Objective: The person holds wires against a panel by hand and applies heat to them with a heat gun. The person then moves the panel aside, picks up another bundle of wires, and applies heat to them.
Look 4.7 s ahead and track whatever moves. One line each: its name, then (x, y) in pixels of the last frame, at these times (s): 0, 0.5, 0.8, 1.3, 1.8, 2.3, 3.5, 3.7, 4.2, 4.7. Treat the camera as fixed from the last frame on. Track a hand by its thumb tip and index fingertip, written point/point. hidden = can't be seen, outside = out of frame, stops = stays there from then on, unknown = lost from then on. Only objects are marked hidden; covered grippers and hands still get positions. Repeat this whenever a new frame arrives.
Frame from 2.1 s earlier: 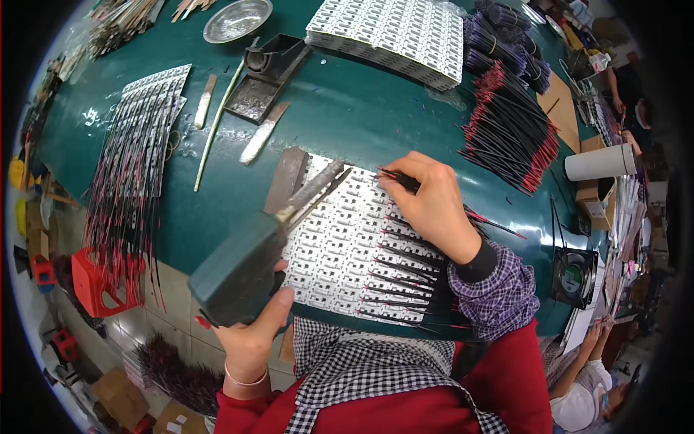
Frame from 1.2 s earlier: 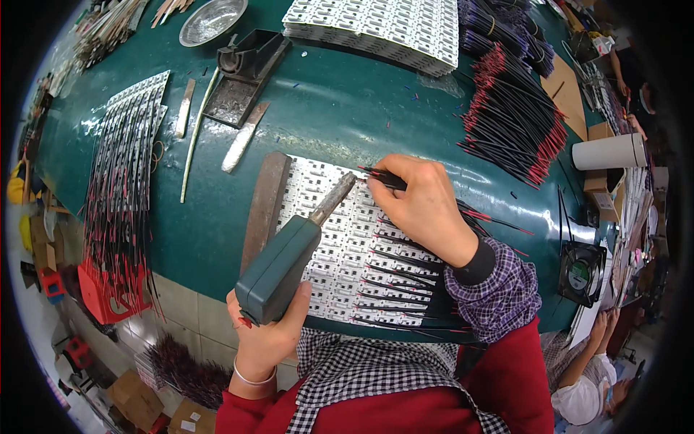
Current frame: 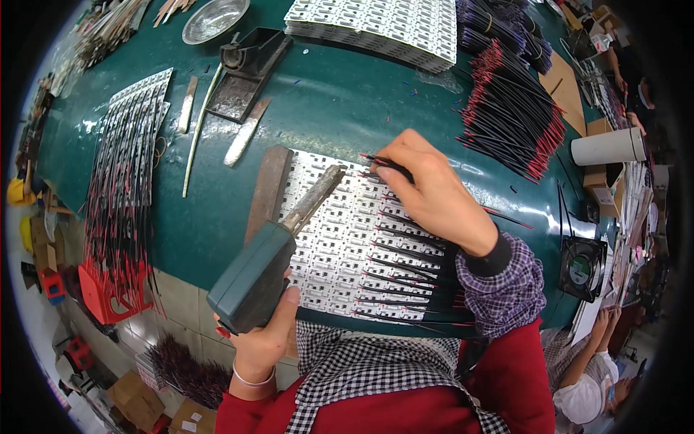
dark green soldering gun: (262, 263) (260, 267) (263, 265) (280, 263) (273, 269) (278, 266) (286, 266) (269, 273) (254, 277) (266, 280)
bundle of black wires with red tips: (397, 170) (393, 191) (394, 189) (385, 185) (383, 184) (385, 185) (385, 184) (384, 184) (390, 205) (389, 205)
left hand: (293, 292)/(275, 268) (291, 297)/(268, 267) (290, 296)/(270, 267) (299, 294)/(290, 275) (300, 299)/(287, 287) (297, 296)/(287, 276) (305, 297)/(295, 287) (296, 303)/(284, 292) (286, 307)/(263, 278) (291, 307)/(278, 285)
right hand: (383, 173)/(382, 165) (377, 194)/(375, 185) (376, 190)/(382, 182) (372, 187)/(375, 182) (371, 186)/(374, 181) (370, 185)/(374, 184) (370, 186)/(374, 180) (370, 187)/(374, 180) (375, 208)/(374, 199) (370, 207)/(373, 200)

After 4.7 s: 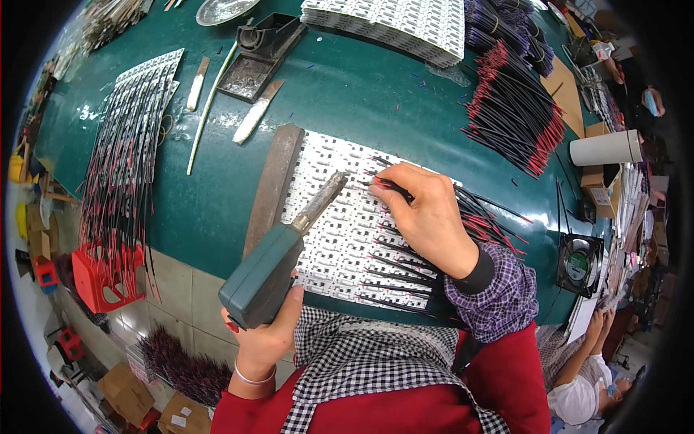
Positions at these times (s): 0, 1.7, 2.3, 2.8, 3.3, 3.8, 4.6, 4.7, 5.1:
dark green soldering gun: (270, 261) (258, 273) (269, 276) (286, 263) (269, 270) (272, 277) (282, 274) (284, 274) (273, 280)
bundle of black wires with red tips: (398, 190) (399, 189) (394, 196) (384, 183) (384, 184) (390, 201) stops
left hand: (294, 291)/(282, 266) (289, 302)/(268, 274) (292, 303)/(278, 278) (306, 292)/(296, 270) (297, 301)/(287, 285) (294, 305)/(283, 282) (300, 301)/(292, 284) (303, 305)/(295, 292) (298, 307)/(289, 296)
right hand: (379, 190)/(382, 185) (394, 196)/(388, 181) (379, 199)/(382, 192) (372, 187)/(377, 181) (378, 189)/(378, 181) (379, 205)/(381, 198) stops

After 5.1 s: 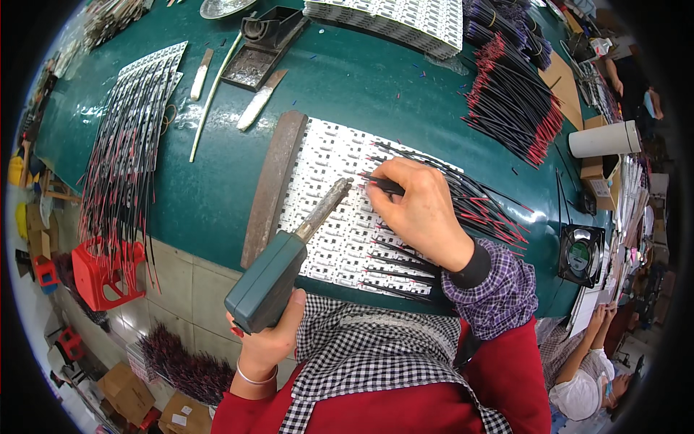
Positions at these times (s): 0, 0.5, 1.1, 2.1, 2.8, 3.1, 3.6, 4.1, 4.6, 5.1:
dark green soldering gun: (274, 268) (282, 267) (243, 274) (275, 278) (270, 281) (280, 279) (281, 278) (260, 287) (264, 292) (270, 290)
bundle of black wires with red tips: (389, 187) (387, 186) (429, 222) (388, 207) (389, 204) (390, 196) (390, 191) (383, 194) (382, 219) (386, 214)
left hand: (300, 296)/(290, 285) (301, 298)/(294, 288) (280, 302)/(258, 270) (296, 305)/(283, 281) (292, 307)/(282, 288) (300, 305)/(289, 285) (300, 306)/(291, 296) (286, 311)/(272, 290) (286, 315)/(271, 292) (293, 315)/(281, 294)
right hand: (376, 188)/(379, 182) (371, 189)/(378, 185) (445, 224)/(424, 203) (378, 209)/(376, 201) (376, 204)/(376, 198) (374, 200)/(378, 196) (374, 196)/(379, 195) (381, 201)/(378, 192) (370, 222)/(369, 214) (372, 216)/(372, 211)

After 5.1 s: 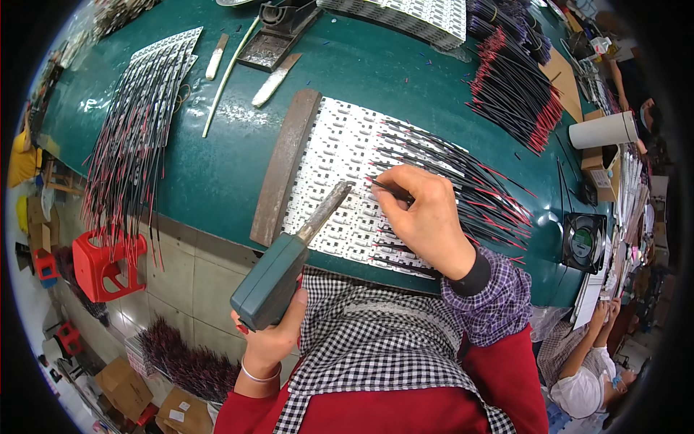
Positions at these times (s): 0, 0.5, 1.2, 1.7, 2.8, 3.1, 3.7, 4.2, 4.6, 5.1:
dark green soldering gun: (278, 268) (288, 266) (286, 269) (265, 277) (286, 279) (275, 283) (259, 285) (236, 230) (235, 225) (244, 251)
bundle of black wires with red tips: (396, 191) (391, 192) (392, 192) (392, 195) (383, 210) (384, 210) hidden hidden hidden hidden
bundle of black wires with red tips: hidden hidden hidden hidden hidden hidden hidden hidden (500, 109) (527, 82)
left hand: (300, 294)/(289, 272) (306, 292)/(301, 279) (305, 295)/(296, 280) (292, 301)/(279, 280) (302, 305)/(297, 296) (298, 307)/(290, 295) (291, 310)/(277, 288) (274, 274)/(262, 244) (281, 269)/(271, 240) (280, 279)/(257, 249)
right hand: (383, 193)/(382, 188) (379, 194)/(381, 190) (378, 194)/(383, 191) (377, 195)/(378, 188) (377, 209)/(377, 209) (378, 208)/(378, 208) (377, 208)/(378, 205) (478, 115)/(480, 112) (471, 108)/(476, 104) (459, 97)/(461, 90)

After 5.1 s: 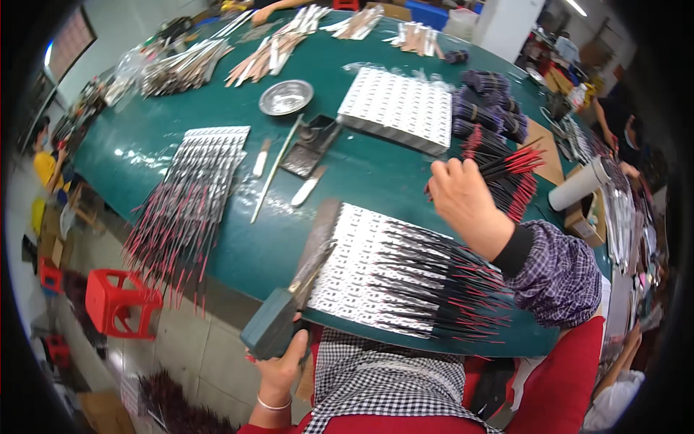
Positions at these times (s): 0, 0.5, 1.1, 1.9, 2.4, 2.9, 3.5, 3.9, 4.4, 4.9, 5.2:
dark green soldering gun: (276, 311) (262, 308) (286, 345) (304, 354) (305, 355) (307, 356) (288, 362) (295, 363) (292, 363) (304, 362) (302, 362)
bundle of black wires with red tips: (493, 170) (389, 224) (392, 291) (385, 292) (385, 291) (384, 289) (387, 290) (384, 301) (382, 316) (382, 303) (382, 302)
left hand: (303, 334)/(287, 311) (290, 329)/(275, 306) (309, 366)/(293, 339) (318, 373)/(311, 356) (320, 373)/(314, 360) (320, 373)/(313, 360) (309, 378)/(301, 361) (312, 382)/(306, 365) (311, 380)/(307, 365) (317, 377)/(311, 362) (317, 377)/(311, 367)
right hand: (442, 194)/(443, 188) (391, 235)/(387, 223) (387, 300)/(381, 286) (378, 298)/(383, 292) (378, 297)/(384, 293) (376, 295)/(383, 292) (385, 297)/(379, 287) (377, 307)/(378, 297) (378, 316)/(373, 308) (375, 307)/(377, 297) (375, 308)/(378, 300)

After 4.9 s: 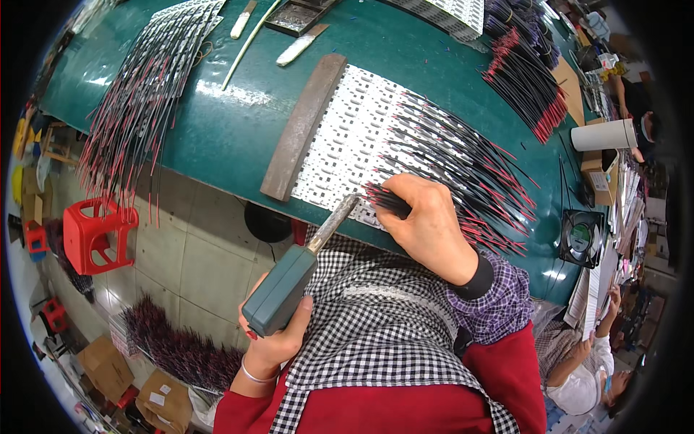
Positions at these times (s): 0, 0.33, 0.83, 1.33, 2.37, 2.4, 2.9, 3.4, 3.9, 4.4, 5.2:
dark green soldering gun: (287, 278) (284, 279) (287, 280) (267, 289) (287, 287) (287, 287) (284, 288) (250, 289) (222, 167) (294, 144) (301, 149)
bundle of black wires with red tips: (393, 202) (392, 201) (394, 192) (395, 197) (388, 215) (389, 215) (392, 207) (392, 204) (445, 69) (407, 95) (408, 96)
left hand: (302, 298)/(296, 279) (304, 298)/(296, 285) (305, 302)/(297, 288) (295, 308)/(287, 290) (302, 310)/(294, 293) (302, 310)/(295, 294) (299, 308)/(292, 294) (282, 310)/(262, 281) (259, 215)/(236, 156) (317, 178)/(305, 156) (319, 181)/(313, 164)
right hand: (382, 206)/(387, 194) (383, 208)/(387, 198) (381, 200)/(388, 196) (391, 208)/(389, 190) (380, 225)/(385, 210) (381, 225)/(385, 210) (380, 213)/(385, 204) (380, 212)/(384, 204) (438, 81)/(438, 67) (394, 94)/(400, 90) (396, 94)/(405, 99)

